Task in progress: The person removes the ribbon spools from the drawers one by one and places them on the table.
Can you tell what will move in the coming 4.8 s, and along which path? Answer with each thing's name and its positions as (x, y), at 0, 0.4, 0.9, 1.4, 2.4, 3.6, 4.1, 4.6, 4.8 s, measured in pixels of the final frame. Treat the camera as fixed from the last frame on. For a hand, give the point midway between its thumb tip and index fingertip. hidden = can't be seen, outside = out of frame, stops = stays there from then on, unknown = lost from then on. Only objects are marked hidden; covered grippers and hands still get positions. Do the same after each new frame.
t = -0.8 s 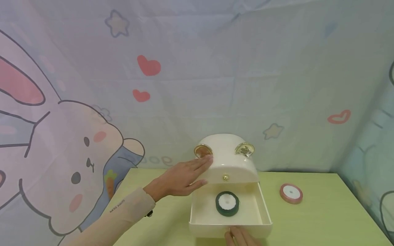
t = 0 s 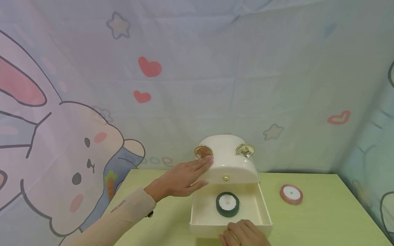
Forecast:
right hand: (221, 227) (221, 222) (218, 209) (223, 199) (220, 203) (223, 205) stops

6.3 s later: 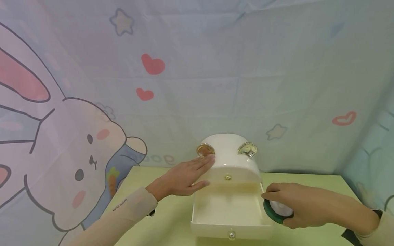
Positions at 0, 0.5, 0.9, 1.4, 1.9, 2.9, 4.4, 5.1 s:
dark green ribbon spool: (278, 210) (294, 215) (305, 221) (317, 222) (318, 221) (319, 218) (323, 219) (323, 219)
right hand: (267, 206) (283, 211) (291, 214) (302, 215) unknown

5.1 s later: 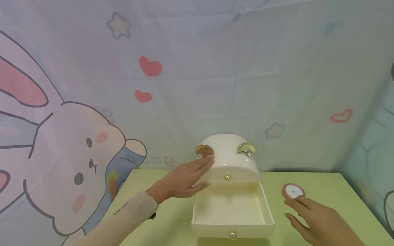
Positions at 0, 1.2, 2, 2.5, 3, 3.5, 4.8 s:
white rectangular drawer with gold knob: (231, 212) (231, 212) (231, 212) (232, 212) (231, 209) (230, 203) (229, 191)
right hand: (278, 202) (230, 237) (223, 234) (223, 234) (224, 226) (227, 211) (225, 186)

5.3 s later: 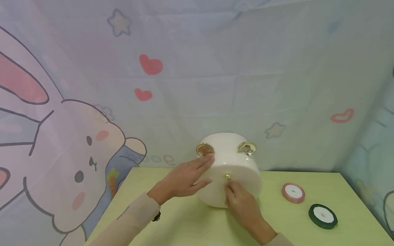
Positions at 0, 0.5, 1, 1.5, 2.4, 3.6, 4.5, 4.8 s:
white rounded drawer with gold knob: (223, 202) (223, 202) (223, 202) (223, 202) (229, 202) (228, 206) (229, 211) (229, 214)
right hand: (226, 185) (224, 191) (224, 206) (223, 204) (222, 199) (222, 209) (221, 223) (220, 233)

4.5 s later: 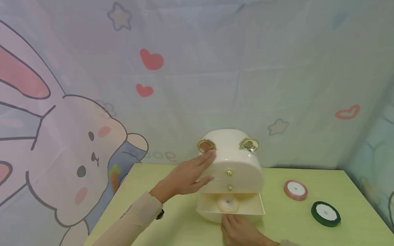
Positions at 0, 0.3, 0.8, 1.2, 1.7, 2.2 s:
right hand: (222, 219) (221, 230) (224, 231) (224, 233) (223, 236) (226, 220)

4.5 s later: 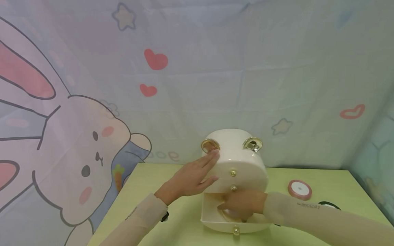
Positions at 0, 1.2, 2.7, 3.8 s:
cream ribbon spool: (232, 213) (231, 212) (240, 212) (257, 204)
right hand: (229, 210) (232, 210) (236, 207) (248, 201)

